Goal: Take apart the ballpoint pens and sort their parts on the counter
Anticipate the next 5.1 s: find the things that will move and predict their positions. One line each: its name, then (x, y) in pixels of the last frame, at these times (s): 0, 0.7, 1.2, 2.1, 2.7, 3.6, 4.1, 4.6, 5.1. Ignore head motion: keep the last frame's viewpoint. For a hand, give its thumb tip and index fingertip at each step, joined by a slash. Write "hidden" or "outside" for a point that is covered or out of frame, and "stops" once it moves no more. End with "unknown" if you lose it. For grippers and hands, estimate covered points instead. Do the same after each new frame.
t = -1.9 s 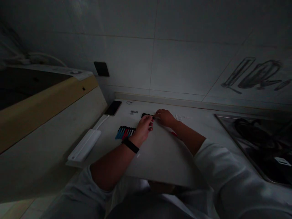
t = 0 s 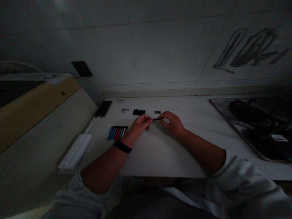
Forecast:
small pen spring: hidden hidden hidden hidden hidden (161, 112) (163, 113) (159, 118) hidden
left hand: (153, 120)/(151, 120) (153, 120)/(151, 120) (153, 121)/(151, 121) (153, 122)/(151, 121) (155, 126)/(154, 120) (153, 122)/(154, 122) stops
right hand: (160, 120)/(158, 120) (159, 122)/(158, 117) (160, 122)/(159, 119) (160, 123)/(159, 120) (160, 125)/(157, 123) (165, 114)/(162, 112) (165, 113)/(163, 114) (160, 117)/(161, 117) (164, 113)/(163, 112)

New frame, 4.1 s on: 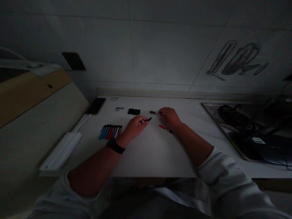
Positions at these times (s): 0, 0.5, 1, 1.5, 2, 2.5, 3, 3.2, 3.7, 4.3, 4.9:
small pen spring: (158, 113) (154, 118) hidden hidden hidden hidden hidden hidden hidden hidden hidden
thin white ink refill: hidden hidden (168, 112) (168, 112) (168, 112) (170, 114) (169, 114) (168, 116) (168, 117) (157, 117) (155, 119)
right hand: (160, 114)/(158, 114) (155, 118)/(156, 117) (159, 113)/(158, 113) (175, 116)/(171, 115) (174, 116)/(171, 115) (174, 120)/(173, 120) (172, 121)/(172, 121) (170, 121)/(168, 120) (169, 124)/(169, 124) (162, 117)/(159, 118) (159, 118)/(157, 119)

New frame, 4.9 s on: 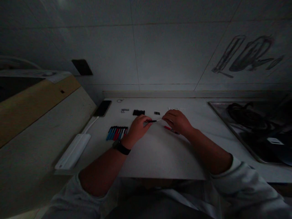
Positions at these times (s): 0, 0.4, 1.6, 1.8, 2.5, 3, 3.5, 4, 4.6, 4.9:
red pen barrel: (171, 130) hidden (169, 115) (168, 116) (164, 122) stops
black pen grip section: (152, 121) (154, 123) (149, 116) (149, 117) (153, 122) stops
thin white ink refill: (160, 120) (159, 123) (156, 114) (156, 115) hidden hidden hidden hidden hidden hidden
left hand: (151, 123)/(152, 121) (153, 125)/(154, 123) (148, 118)/(149, 116) (148, 119)/(149, 117) (152, 123)/(153, 122) (152, 123)/(153, 125) (152, 122)/(151, 126) (152, 123)/(151, 124) (153, 125)/(152, 118) (152, 124)/(152, 123)
right hand: (164, 119)/(162, 120) (159, 123)/(157, 120) (165, 115)/(164, 116) (165, 116)/(163, 115) (161, 122)/(160, 122) stops

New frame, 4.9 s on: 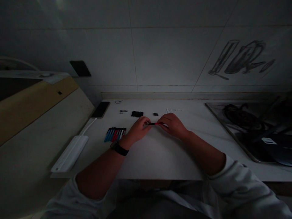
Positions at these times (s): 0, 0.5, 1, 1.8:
red pen barrel: (161, 123) (161, 124) (159, 116) (164, 118)
black pen grip section: (152, 123) (153, 124) (148, 118) (163, 129)
small silver pen tip: (146, 123) (144, 121) (143, 120) (162, 134)
left hand: (151, 125)/(151, 124) (151, 124)/(151, 126) (147, 120)/(147, 120) (156, 128)/(156, 126)
right hand: (159, 124)/(158, 124) (158, 125)/(158, 124) (162, 119)/(163, 114) (165, 115)/(166, 108)

